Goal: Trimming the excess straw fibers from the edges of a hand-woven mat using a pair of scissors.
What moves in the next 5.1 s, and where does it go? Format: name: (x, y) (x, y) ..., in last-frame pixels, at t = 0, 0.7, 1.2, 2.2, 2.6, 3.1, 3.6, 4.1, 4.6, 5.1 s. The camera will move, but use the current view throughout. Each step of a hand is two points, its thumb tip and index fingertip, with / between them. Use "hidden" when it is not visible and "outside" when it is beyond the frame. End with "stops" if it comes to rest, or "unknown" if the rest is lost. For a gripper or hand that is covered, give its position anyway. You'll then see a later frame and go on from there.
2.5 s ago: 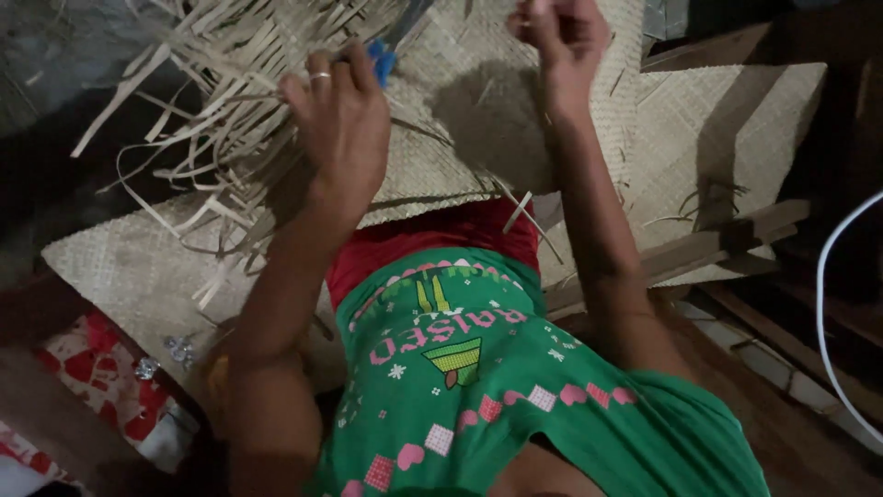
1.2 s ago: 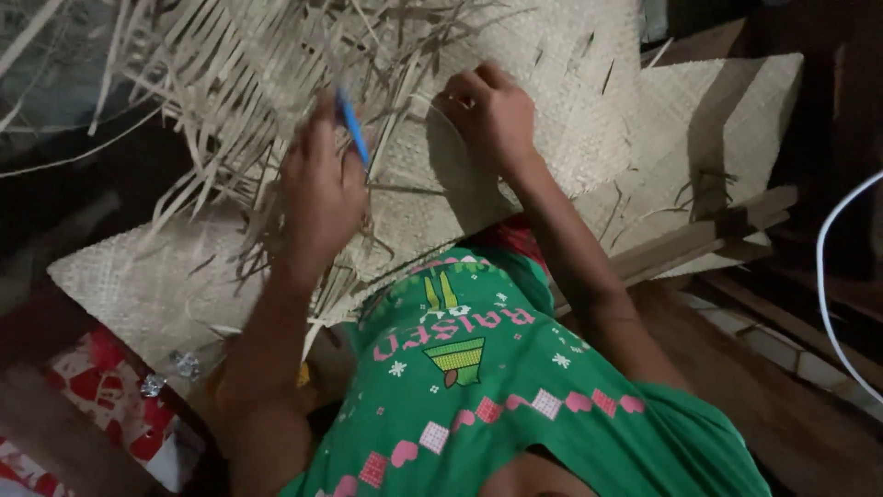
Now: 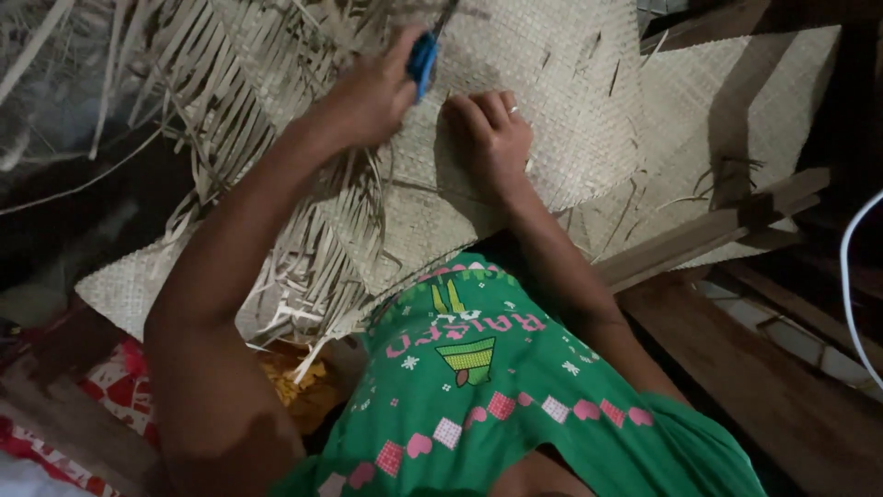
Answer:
blue-handled scissors: (429, 47) (381, 89) (394, 81) (412, 76) (412, 75) (410, 76) (430, 85) (410, 120) (406, 117) (391, 104)
left hand: (413, 87)/(425, 26) (325, 98)/(369, 53) (348, 89)/(381, 45) (367, 103)/(400, 30) (363, 104)/(399, 27) (358, 111)/(390, 35) (381, 104)/(415, 56) (393, 115)/(400, 96) (392, 113)/(396, 89) (369, 129)/(384, 75)
right hand: (452, 106)/(455, 97) (461, 108)/(456, 98) (449, 102)/(453, 101) (453, 87)/(461, 78) (453, 89)/(458, 77) (469, 77)/(466, 74) (699, 136)/(698, 140) (662, 100)/(666, 90) (422, 47)/(426, 41) (435, 47)/(433, 45)

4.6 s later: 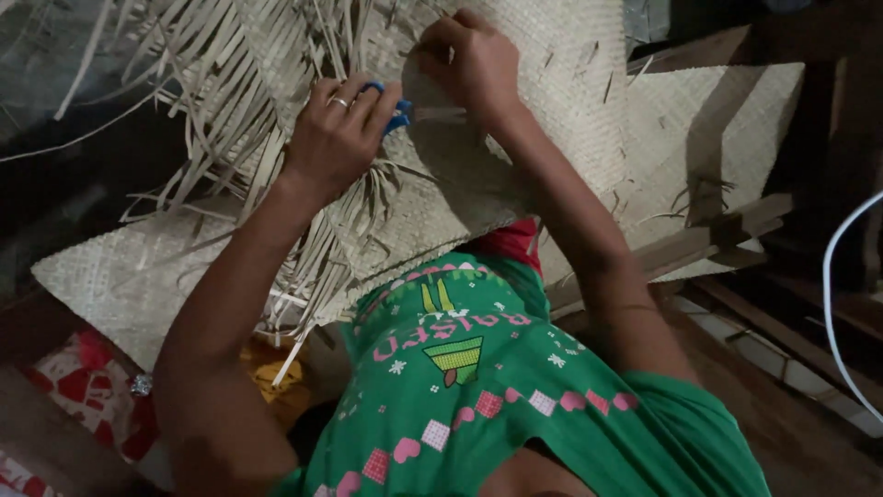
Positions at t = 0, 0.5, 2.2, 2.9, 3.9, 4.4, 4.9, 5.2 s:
blue-handled scissors: (403, 112) (389, 99) hidden (378, 41) (344, 18) (408, 70) stops
left hand: (390, 107)/(395, 84) (365, 122)/(384, 69) unknown
right hand: (421, 47)/(426, 41) (434, 48)/(433, 45) (431, 42)/(428, 50) (425, 48)/(425, 53) (454, 9)/(448, 28) (701, 49)/(683, 66) (676, 162)/(751, 147) (488, 151)/(494, 131)

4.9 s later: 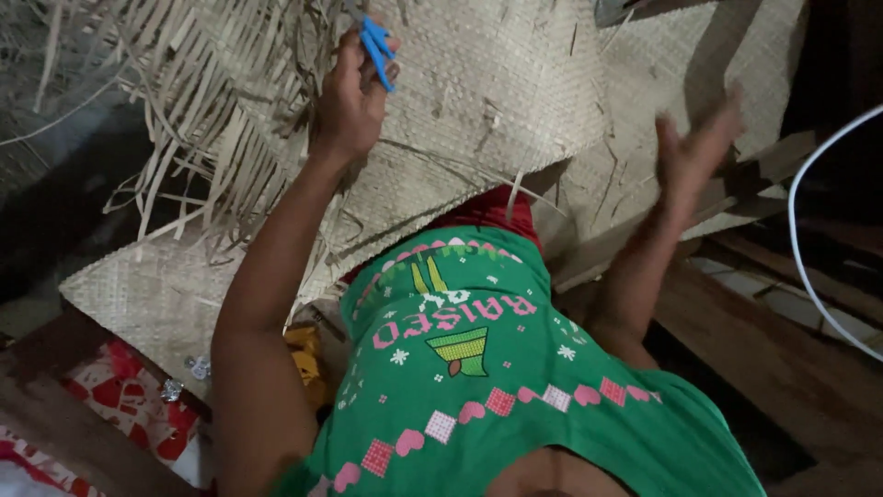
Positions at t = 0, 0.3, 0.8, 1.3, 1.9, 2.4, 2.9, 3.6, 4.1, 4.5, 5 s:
blue-handled scissors: (373, 41) (371, 44) (373, 51) (376, 56) (373, 114) (378, 107) (393, 107) (394, 106) (396, 109) (415, 114) (397, 122)
woven straw mat with loose fringe: (393, 99) (393, 99) (404, 113) (409, 115) (421, 128) stops
left hand: (385, 75)/(376, 28) (385, 71)/(376, 26) (392, 71)/(381, 29) (394, 76)/(389, 43) (351, 152)/(357, 112) (340, 98)/(342, 87) (343, 94)/(355, 95) (338, 115)/(345, 118) (332, 111)/(338, 121) (383, 143)/(401, 84) (364, 151)/(379, 94)
right hand: (661, 115)/(736, 89) (460, 119)/(463, 97) (456, 116)/(450, 114) (452, 113)/(450, 111) (447, 104)/(447, 104) (441, 109)/(445, 106) (442, 107)/(448, 105) (445, 106)/(447, 106) (445, 102)/(449, 106) (563, 90)/(553, 95) (675, 147)/(674, 155)

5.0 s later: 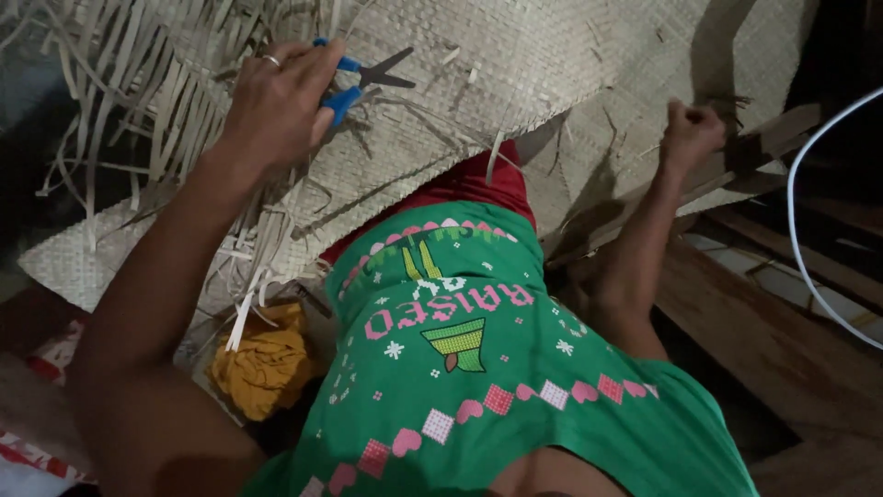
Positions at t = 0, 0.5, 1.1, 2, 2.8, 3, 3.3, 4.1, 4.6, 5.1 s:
blue-handled scissors: (362, 77) (355, 77) (352, 75) (400, 101) (425, 84) (426, 83) (426, 82) (427, 97) (402, 91) (335, 135)
woven straw mat with loose fringe: (381, 83) (381, 83) (381, 83) (381, 83) (381, 83) (381, 83) (381, 83) (381, 83) (381, 83) (386, 52)
left hand: (328, 112)/(337, 45) (328, 112)/(335, 42) (319, 111)/(328, 44) (376, 153)/(364, 112) (393, 133)/(384, 84) (408, 125)/(389, 83) (407, 119)/(384, 81) (399, 127)/(382, 90) (389, 134)/(370, 92) (330, 172)/(295, 125)
right hand: (678, 102)/(676, 113) (457, 65)/(452, 45) (481, 59)/(471, 62) (481, 26)/(469, 35) (465, 23)/(458, 37) (458, 28)/(458, 39) (459, 24)/(455, 37) outside (663, 15)/(693, 24) (612, 31)/(641, 37)

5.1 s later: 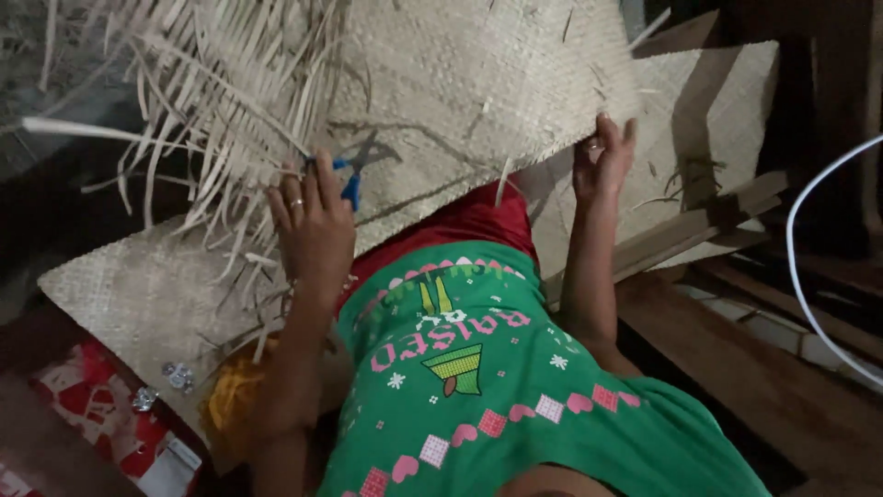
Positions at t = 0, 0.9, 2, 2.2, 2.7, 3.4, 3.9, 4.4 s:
blue-handled scissors: (353, 168) (403, 110) (473, 74) (472, 72) (408, 93) (419, 100) stops
woven straw mat with loose fringe: (407, 97) (476, 84) (432, 98) (429, 106) stops
left hand: (343, 203)/(320, 154) (416, 146)/(396, 79) (444, 97)/(463, 51) (443, 96)/(461, 47) (367, 91)/(384, 52) (374, 117)/(402, 57) (357, 128)/(403, 61) (363, 118)/(383, 86)
right hand: (602, 112)/(629, 121) (484, 122)/(494, 108) (465, 124)/(470, 109) (465, 134)/(483, 119) (472, 108)/(479, 99) (482, 88)/(474, 90) stops

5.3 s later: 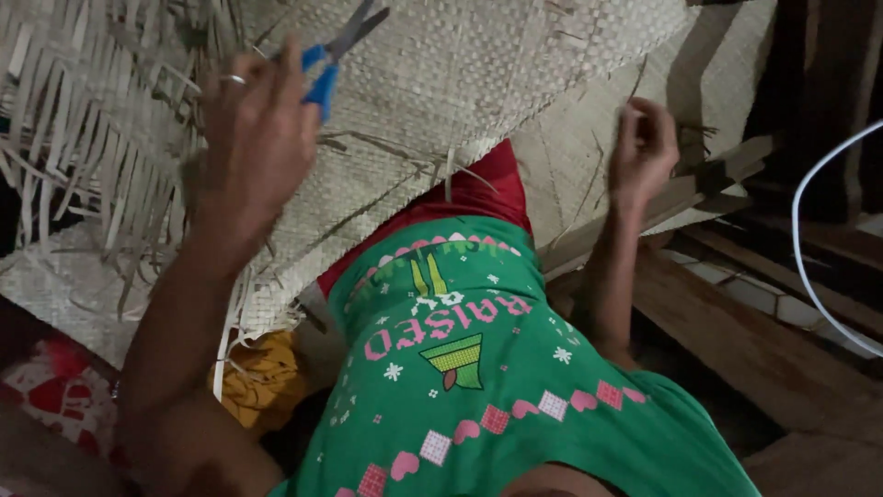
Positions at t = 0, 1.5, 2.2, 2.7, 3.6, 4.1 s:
blue-handled scissors: (331, 55) (404, 39) (447, 60) (442, 154) (451, 145) (447, 141)
woven straw mat with loose fringe: (373, 97) (402, 83) (377, 103) (370, 117) stops
left hand: (317, 107)/(295, 32) (386, 77)/(389, 21) (431, 94)/(428, 43) (413, 184)/(410, 159) (433, 173)/(421, 161) (436, 173)/(417, 156)
right hand: (629, 109)/(628, 107) (496, 115)/(491, 106) (489, 115)/(486, 111) (481, 97)/(480, 105) (482, 78)/(468, 100) (481, 79)/(470, 98)

